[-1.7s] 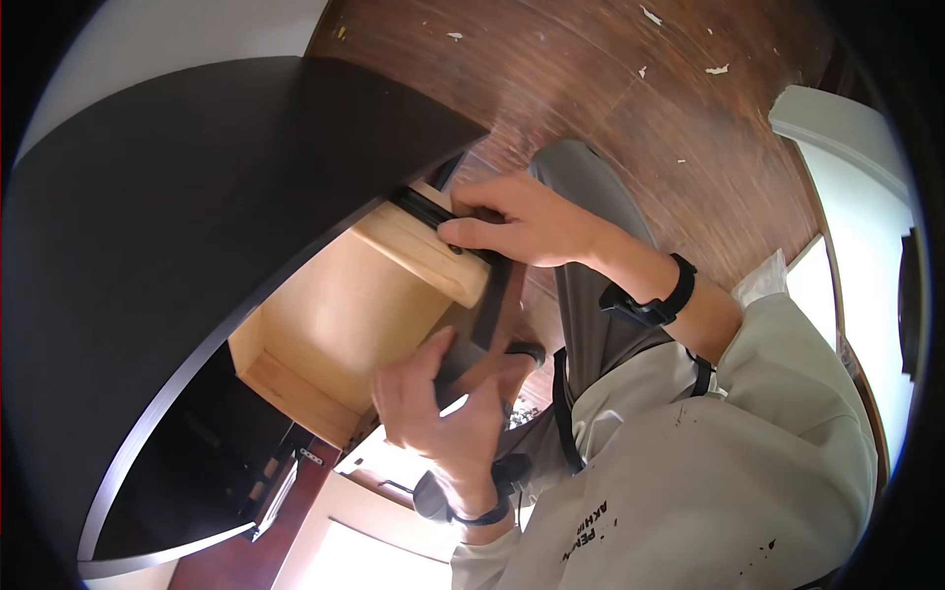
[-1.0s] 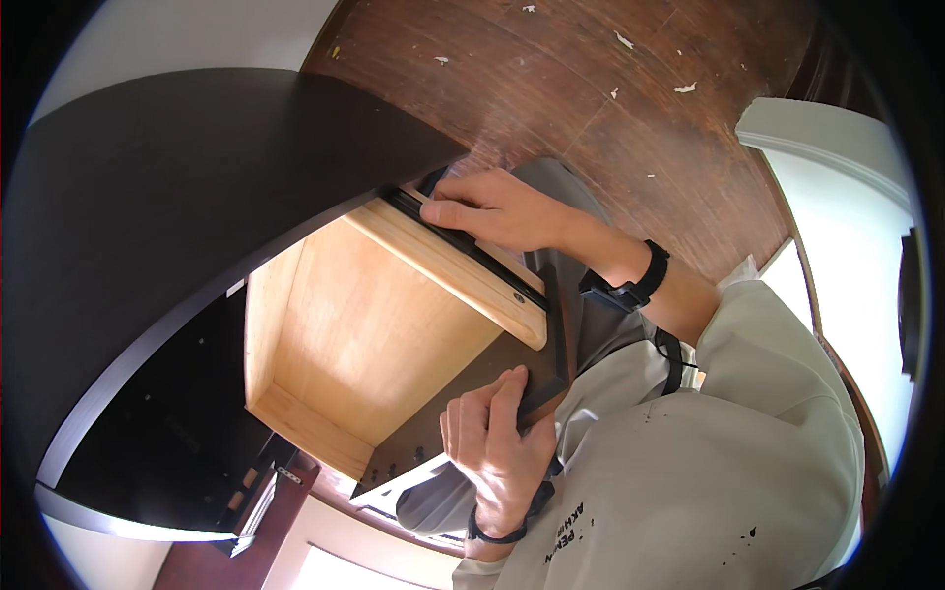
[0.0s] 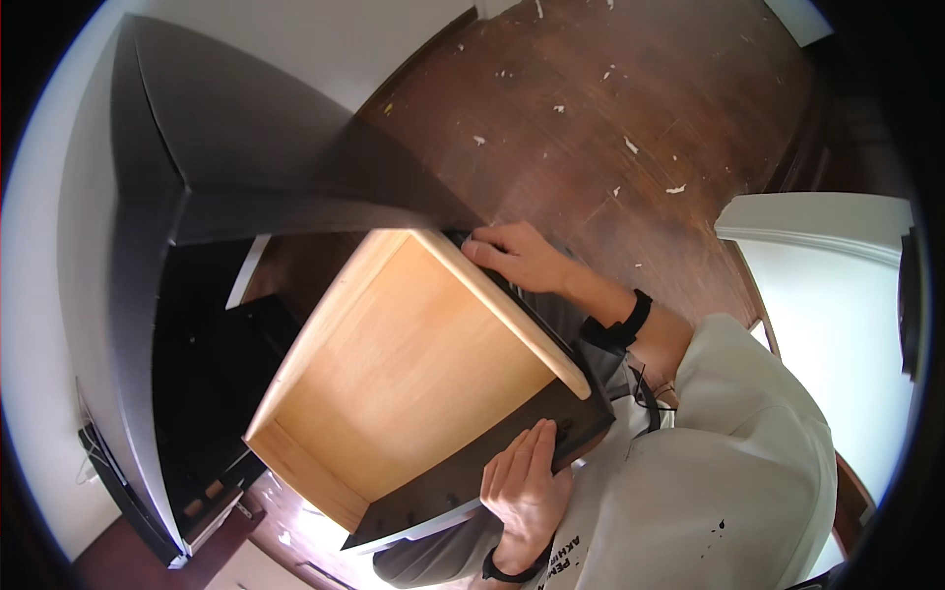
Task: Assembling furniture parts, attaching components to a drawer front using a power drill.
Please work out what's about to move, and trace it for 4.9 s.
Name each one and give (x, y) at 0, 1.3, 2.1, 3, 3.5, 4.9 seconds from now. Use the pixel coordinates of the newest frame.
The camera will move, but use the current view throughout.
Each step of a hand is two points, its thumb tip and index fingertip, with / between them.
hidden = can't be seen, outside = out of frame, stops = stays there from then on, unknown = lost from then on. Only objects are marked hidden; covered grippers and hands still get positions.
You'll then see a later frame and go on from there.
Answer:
wooden drawer with brown and black front: (413, 376) (423, 312) (361, 321) (310, 320) (307, 299) (289, 367)
left hand: (549, 451)/(546, 424) (466, 366)/(449, 359) (449, 329)/(406, 318) (409, 306)/(360, 291) (311, 445)/(301, 440) (285, 447)/(282, 463)
right hand: (468, 246)/(479, 259) (467, 265)/(487, 277) (490, 231)/(490, 254) (494, 290)/(506, 290) (462, 268)/(463, 193) (508, 215)/(522, 194)

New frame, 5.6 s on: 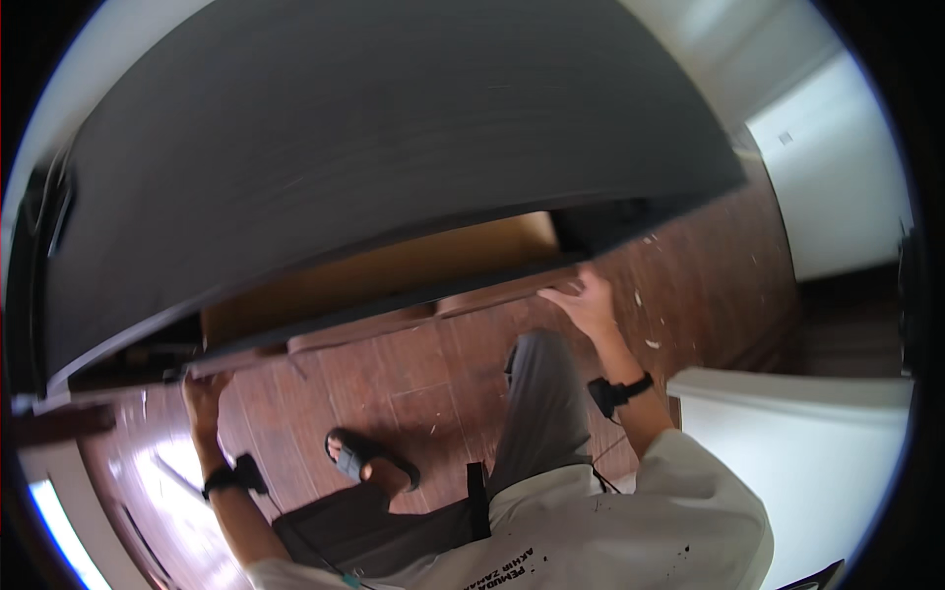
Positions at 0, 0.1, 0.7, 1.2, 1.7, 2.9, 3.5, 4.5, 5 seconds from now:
wooden drawer with brown and black front: (391, 288) (393, 282) (411, 244) (411, 286) (442, 324) (419, 332) (382, 241) (385, 240) (383, 338)
left hand: (224, 375)/(213, 360) (221, 375)/(208, 355) (357, 317)/(341, 283) (374, 387)/(359, 358) (393, 451)/(386, 425) (426, 471)/(406, 440) (377, 344)/(371, 337) (331, 346)/(305, 316) (367, 458)/(362, 433)
right hand: (545, 290)/(561, 272) (543, 290)/(559, 265) (473, 313)/(470, 295) (477, 343)/(477, 336) (506, 388)/(495, 381) (528, 438)/(514, 433) (541, 419)/(532, 415) (500, 362)/(493, 357) (509, 421)/(501, 413)

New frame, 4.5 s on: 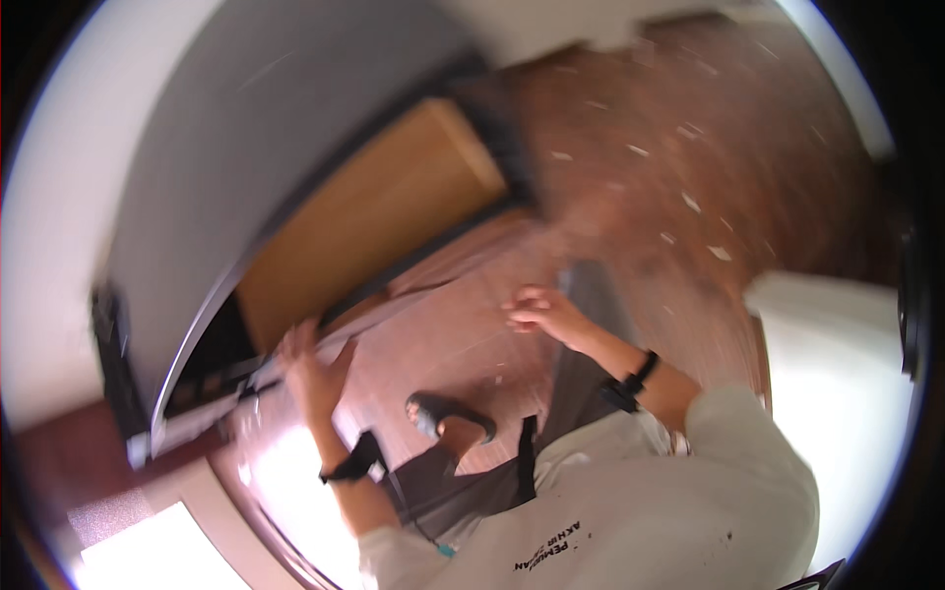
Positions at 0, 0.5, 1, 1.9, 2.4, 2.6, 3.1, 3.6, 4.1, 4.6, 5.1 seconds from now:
wooden drawer with brown and black front: (376, 229) (383, 323) (422, 348) (407, 272) (388, 238) (358, 244) stops
left hand: (344, 340)/(316, 323) (386, 428)/(373, 409) (415, 478)/(405, 462) (344, 342)/(323, 324) (333, 338)/(304, 317) (339, 392)/(323, 378) (379, 458)/(368, 448) (358, 483)/(351, 472) outside unknown
right hand: (516, 314)/(511, 309) (548, 369)/(542, 361) (560, 415)/(553, 405) (557, 412)/(553, 403) (559, 399)/(555, 390) (566, 358)/(562, 348) (464, 278)/(461, 269) (464, 428)/(457, 417) (266, 534)/(273, 523) (206, 536)/(209, 525) outside

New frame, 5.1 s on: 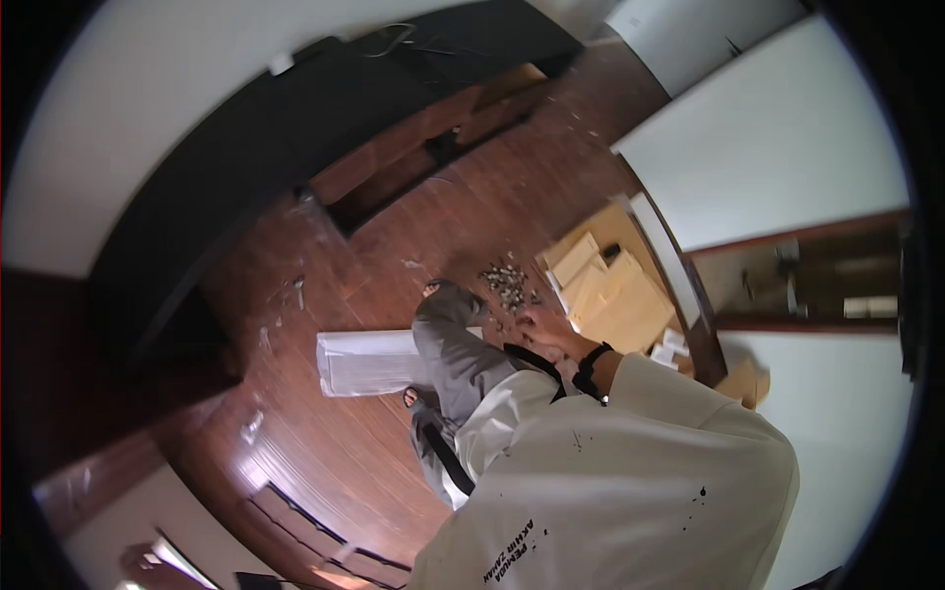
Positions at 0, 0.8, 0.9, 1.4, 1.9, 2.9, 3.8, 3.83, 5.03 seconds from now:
brown and black drawer front panel: (387, 571) (387, 571) (387, 571) (387, 571) (387, 571) (387, 571) (387, 569) (387, 569) (426, 499)
right hand: (518, 328)/(520, 327) (570, 510)/(567, 508) (578, 517)/(576, 516) (594, 486)/(589, 484) (632, 442)/(632, 444) (372, 549)/(374, 545) (351, 560)/(346, 551) (351, 560)/(345, 550) (448, 497)/(449, 477)

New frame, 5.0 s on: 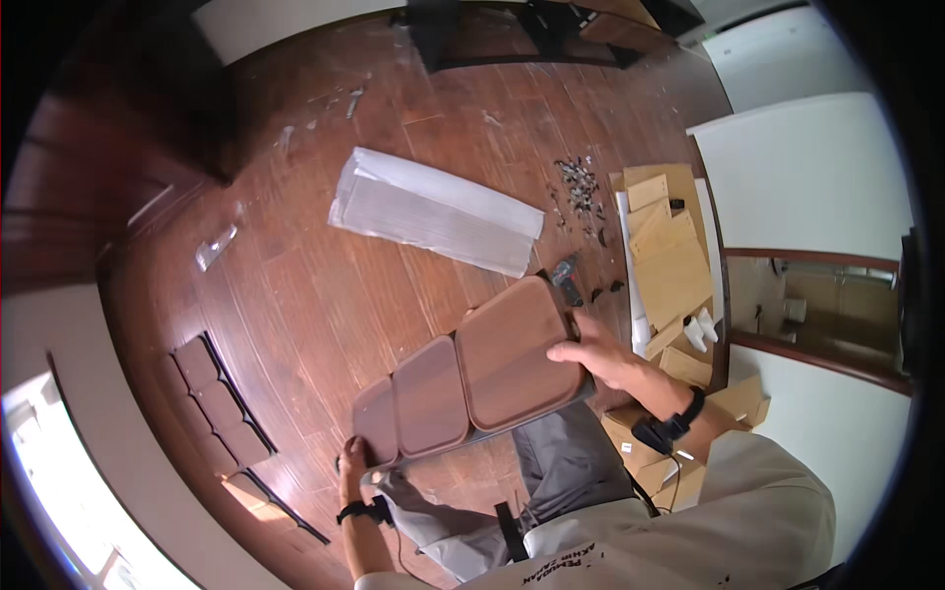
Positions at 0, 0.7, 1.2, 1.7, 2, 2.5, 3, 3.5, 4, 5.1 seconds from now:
wooden drawer with brown and black front: (613, 24) (613, 24) (613, 24) (613, 24) (613, 24) (613, 24) (613, 24) (613, 24) (613, 24) (637, 58)
brown and black drawer front panel: (461, 383) (476, 203) (475, 223) (468, 218) (472, 229) stops
white foam wrapping sheet: (436, 209) (436, 209) (436, 209) (459, 219) (478, 242) stops
left hand: (359, 444)/(354, 440) (460, 231)/(452, 220) (433, 227)/(432, 221) (423, 227)/(423, 220) (425, 239)/(427, 231) (432, 252)/(435, 253) (428, 263)/(431, 265) (422, 140)/(421, 142) (522, 193)/(509, 206) (648, 56)/(644, 61)
right hand: (540, 358)/(538, 330) (592, 282)/(592, 275) (566, 310)/(567, 307) (507, 286)/(501, 270) (525, 295)/(521, 279) (580, 268)/(580, 266) (566, 242)/(567, 238) (598, 250)/(595, 248) (666, 215)/(663, 218) (645, 53)/(640, 49)

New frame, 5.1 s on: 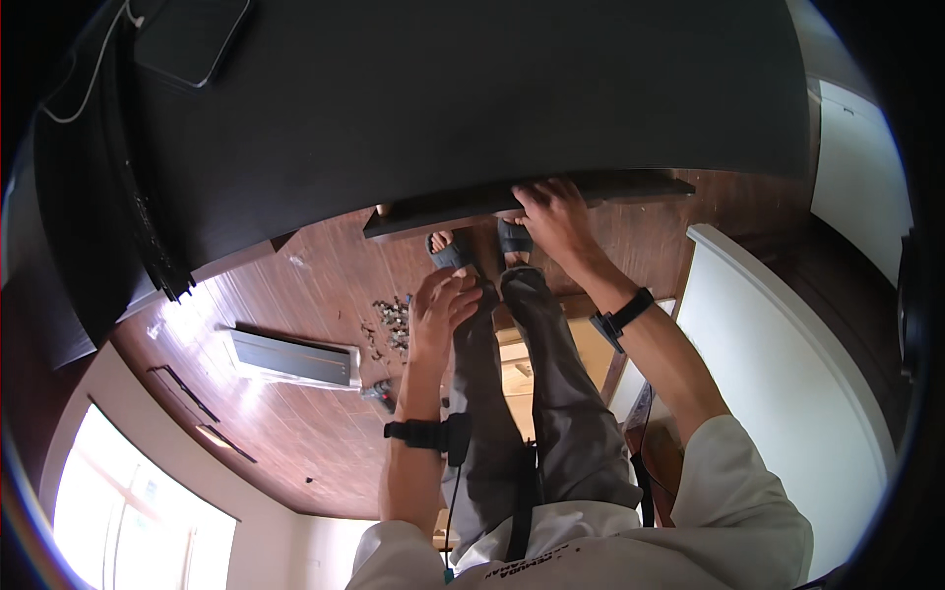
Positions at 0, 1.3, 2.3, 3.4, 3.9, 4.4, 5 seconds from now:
wooden drawer with brown and black front: (524, 192) (514, 214) (515, 225) (519, 209) (516, 206) (522, 211) (520, 213)
left hand: (450, 285)/(456, 275) (390, 241)/(412, 239) (406, 237)/(409, 239) (424, 235)/(435, 236) (397, 230)/(420, 236) (387, 227)/(404, 239) (386, 233)/(404, 239)
right hand: (526, 206)/(517, 192) (429, 233)/(410, 233) (475, 258)/(465, 224) (467, 250)/(470, 232) (504, 238)/(497, 199) (529, 236)/(526, 203) (521, 208)/(522, 202)

